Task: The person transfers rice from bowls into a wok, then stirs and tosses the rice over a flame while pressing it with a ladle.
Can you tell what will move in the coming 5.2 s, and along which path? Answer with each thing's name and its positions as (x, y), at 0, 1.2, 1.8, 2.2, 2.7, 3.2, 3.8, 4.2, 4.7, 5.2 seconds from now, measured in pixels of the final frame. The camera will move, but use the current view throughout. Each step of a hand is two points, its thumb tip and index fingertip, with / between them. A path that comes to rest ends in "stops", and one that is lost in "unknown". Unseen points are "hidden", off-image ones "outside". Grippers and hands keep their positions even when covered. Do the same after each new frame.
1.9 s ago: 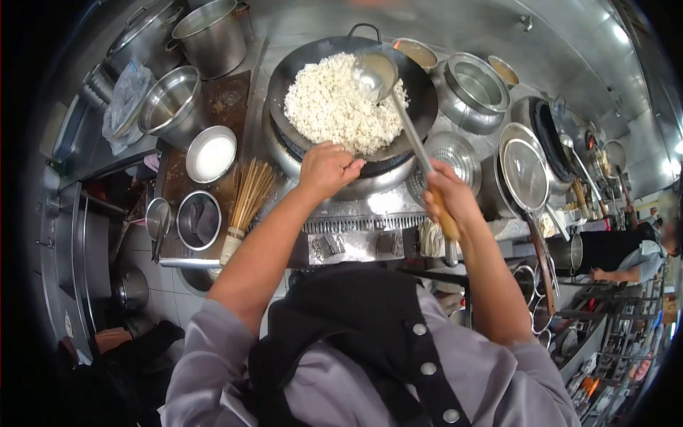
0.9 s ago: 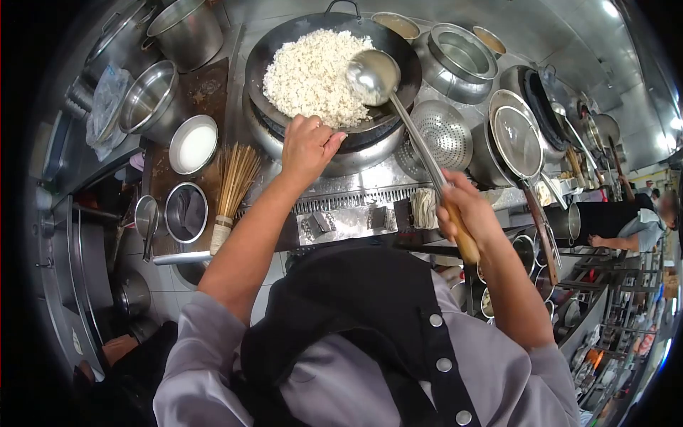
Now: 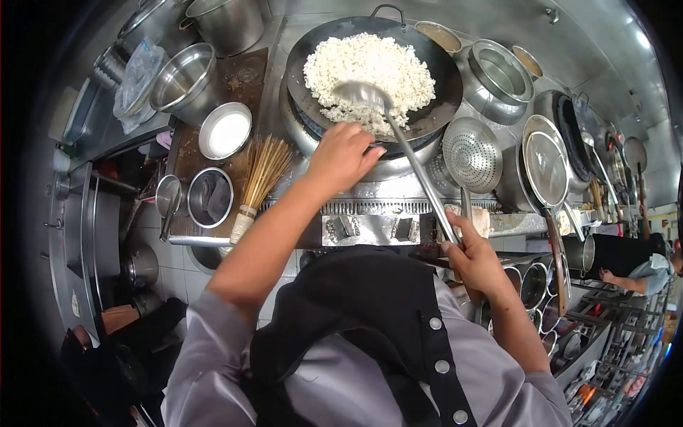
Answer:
black wok with rice: (374, 80) (375, 106) (374, 85) (371, 77) (372, 75) (369, 73) (371, 72) (382, 91) (383, 100) (370, 139)
long steel ladle with wooden handle: (411, 158) (433, 220) (486, 137) (466, 136) (435, 106) (406, 137) (381, 109) (427, 191) (427, 167) (455, 151)
left hand: (380, 146)/(367, 142) (384, 183)/(361, 184) (382, 151)/(363, 154) (383, 142)/(365, 146) (383, 142)/(365, 145) (383, 143)/(362, 145) (383, 143)/(365, 146) (395, 166)/(374, 171) (393, 193)/(374, 196) (378, 230)/(356, 230)
right hand: (446, 239)/(449, 208) (475, 317)/(477, 280) (455, 262)/(476, 228) (458, 224)/(469, 194) (443, 192)/(446, 160) (438, 185)/(434, 163) (415, 166)/(416, 138) (470, 273)/(472, 239) (457, 241)/(453, 214) (478, 243)/(472, 210)

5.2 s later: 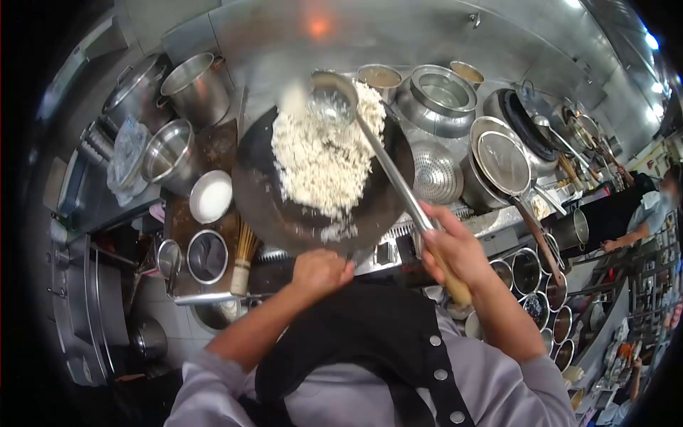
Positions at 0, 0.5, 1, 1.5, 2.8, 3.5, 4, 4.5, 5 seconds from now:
black wok with rice: (323, 176) (318, 144) (322, 136) (323, 152) (316, 125) stops
long steel ladle with wooden handle: (386, 165) (390, 150) (374, 195) (377, 171) (386, 185) (406, 146) (372, 151) (365, 171) (376, 138)
left hand: (351, 251)/(334, 256) (347, 216)/(329, 222) (352, 204)/(334, 212) (353, 227)/(336, 232) (296, 275)/(289, 260) (328, 193)/(323, 184) (341, 181)/(329, 187) stops
right hand: (426, 231)/(417, 208) (443, 240)/(431, 214) (425, 242)/(414, 223) (421, 226)/(411, 207) (439, 232)/(427, 213) (410, 195)/(414, 175) (395, 202)/(394, 179) (395, 216)/(391, 199) (396, 185)/(396, 164)

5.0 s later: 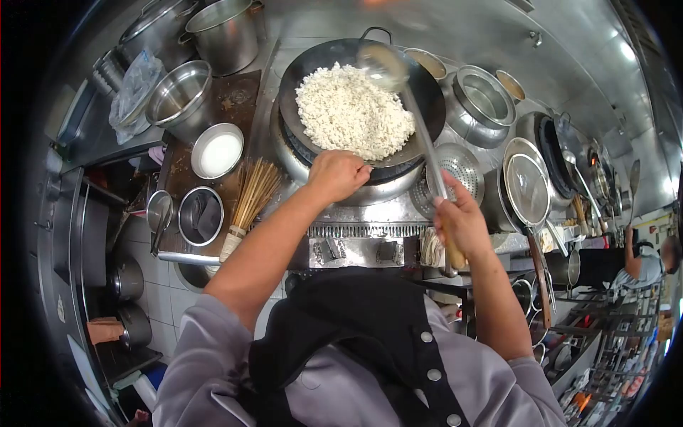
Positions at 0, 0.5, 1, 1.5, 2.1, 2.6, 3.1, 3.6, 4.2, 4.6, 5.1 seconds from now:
black wok with rice: (362, 102) (360, 105) (368, 129) (364, 110) (362, 105) (363, 105) (362, 102) (364, 103) (370, 135) (367, 121) (364, 130)
long steel ladle with wooden handle: (423, 137) (401, 159) (399, 182) (407, 211) (424, 156) (436, 175) (421, 115) (395, 147) (404, 216) (414, 228) (415, 223)
left hand: (370, 168)/(352, 172) (369, 168)/(353, 171) (376, 216)/(356, 219) (370, 174)/(352, 178) (370, 168)/(353, 171) (369, 170)/(351, 173) (369, 169)/(352, 172) (370, 167)/(352, 171) (372, 224)/(348, 227) (376, 181)/(356, 186) (369, 202)/(347, 204)
right hand: (433, 195)/(435, 171) (456, 227)/(442, 186) (431, 264)/(435, 235) (445, 297)/(446, 266) (448, 229)/(444, 203) (455, 215)/(450, 197) (436, 149)/(435, 135) (443, 216)/(438, 182) (436, 296)/(444, 261) (456, 318)/(457, 277) (453, 326)/(456, 286)

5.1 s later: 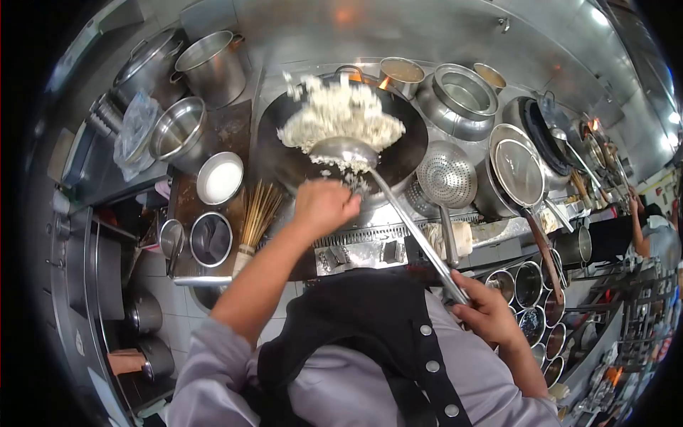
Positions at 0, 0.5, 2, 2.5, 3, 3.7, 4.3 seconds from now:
black wok with rice: (343, 139) (340, 118) (359, 112) (346, 124) (346, 149) (346, 112) (352, 118)
long steel ladle with wooden handle: (403, 216) (383, 164) (382, 182) (390, 174) (390, 185) (386, 201) (385, 198)
left hand: (358, 202)/(339, 207) (356, 174)/(340, 179) (358, 174)/(341, 178) (367, 207)/(350, 214) (365, 229)/(349, 233) (358, 173)/(343, 178) (362, 177)/(346, 184)
right hand: (454, 307)/(450, 268) (388, 204)/(394, 179) (437, 273)/(439, 256) (423, 243)/(426, 211) (429, 262)/(430, 232) (425, 285)/(423, 269) (422, 277)/(429, 234)

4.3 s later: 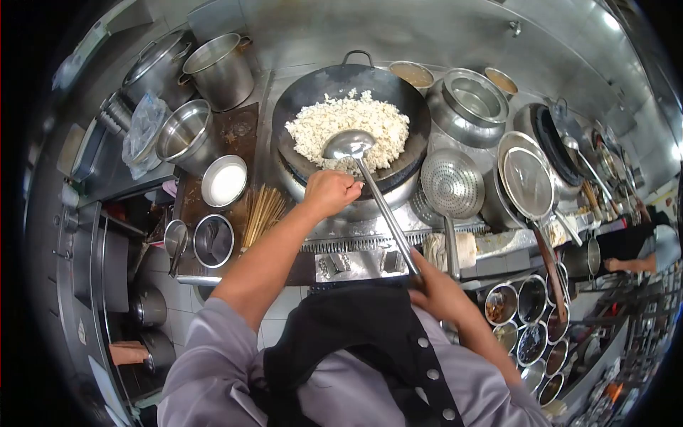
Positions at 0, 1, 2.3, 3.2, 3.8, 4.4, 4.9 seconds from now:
black wok with rice: (351, 126) (338, 126) (340, 130) (344, 144) (346, 140) (341, 155) (346, 139)
long steel ladle with wooden handle: (384, 208) (388, 173) (383, 170) (403, 229) (390, 185) (422, 157) (407, 186)
left hand: (361, 187)/(345, 193) (359, 184)/(344, 189) (320, 261)/(315, 242) (371, 204)/(352, 213) (367, 226)/(349, 233) (359, 238)/(341, 243) (364, 212)/(346, 218)
right hand: (418, 292)/(427, 248) (390, 226)/(393, 203) (411, 228)/(407, 207) (452, 293)/(448, 261) (425, 248)/(420, 229) (463, 266)/(454, 237) (448, 259)/(438, 236)

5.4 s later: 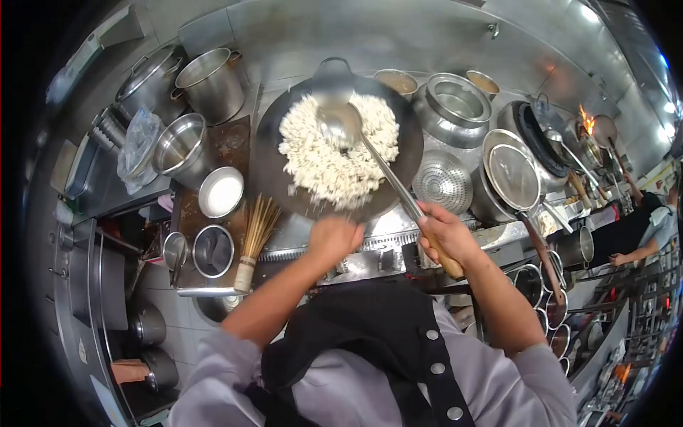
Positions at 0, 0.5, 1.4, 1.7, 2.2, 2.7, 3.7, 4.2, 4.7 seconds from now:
black wok with rice: (339, 149) (343, 131) (343, 131) (343, 131) (341, 145) (337, 156) (341, 149) (334, 177) (338, 155)
long steel ladle with wooden handle: (387, 176) (377, 191) (377, 191) (377, 191) (385, 194) (413, 177) (387, 186) (395, 171) (404, 174)
left hand: (361, 224)/(346, 232) (354, 198)/(342, 184) (303, 285)/(297, 277) (304, 269)/(299, 261) (363, 194)/(345, 207) (356, 219)/(338, 228) (364, 230)/(348, 236) (361, 255)/(344, 262) (358, 226)/(341, 232)
right hand: (426, 226)/(417, 210) (437, 260)/(436, 239) (410, 283)/(411, 277) (419, 288)/(423, 278) (420, 255)/(420, 218) (454, 263)/(446, 232) (430, 244)/(421, 226) (445, 239)/(432, 220) (436, 260)/(434, 231)

